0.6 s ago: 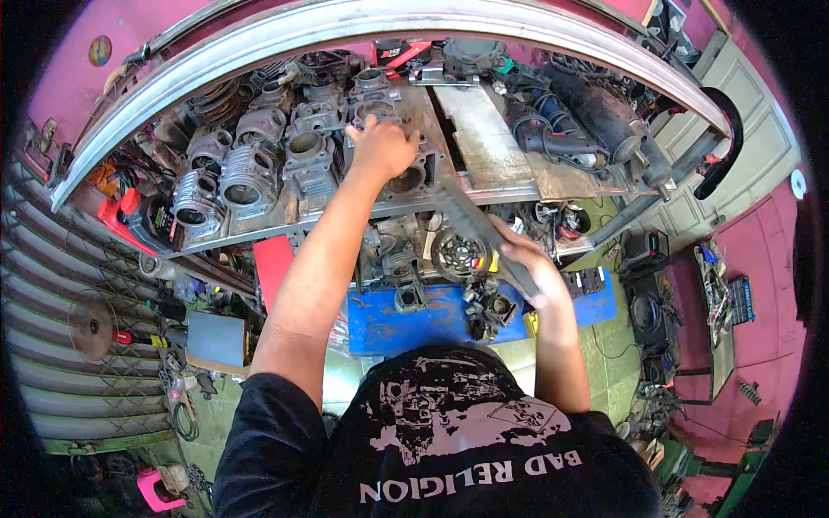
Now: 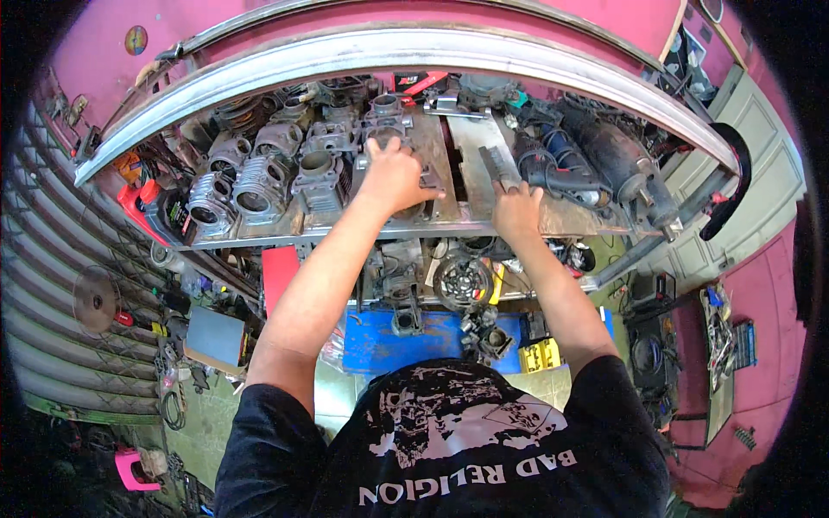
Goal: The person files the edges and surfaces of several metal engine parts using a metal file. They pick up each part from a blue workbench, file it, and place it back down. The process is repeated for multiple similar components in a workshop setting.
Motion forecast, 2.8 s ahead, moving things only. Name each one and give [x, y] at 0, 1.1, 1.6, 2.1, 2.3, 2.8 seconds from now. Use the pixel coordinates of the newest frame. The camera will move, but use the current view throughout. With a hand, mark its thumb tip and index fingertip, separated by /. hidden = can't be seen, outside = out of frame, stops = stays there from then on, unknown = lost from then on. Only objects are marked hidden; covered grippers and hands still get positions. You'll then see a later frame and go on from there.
gray metal engine cylinder block: [411, 199] [385, 198] [370, 216] stops
left hand: [438, 193]/[411, 164] [360, 221]/[366, 180] [352, 230]/[362, 198] [365, 219]/[364, 187] [367, 219]/[361, 187] [423, 379]/[426, 378]
right hand: [503, 204]/[498, 182] [409, 221]/[406, 181] [398, 234]/[390, 196] [405, 225]/[396, 187] [404, 232]/[398, 188] [470, 366]/[483, 357]

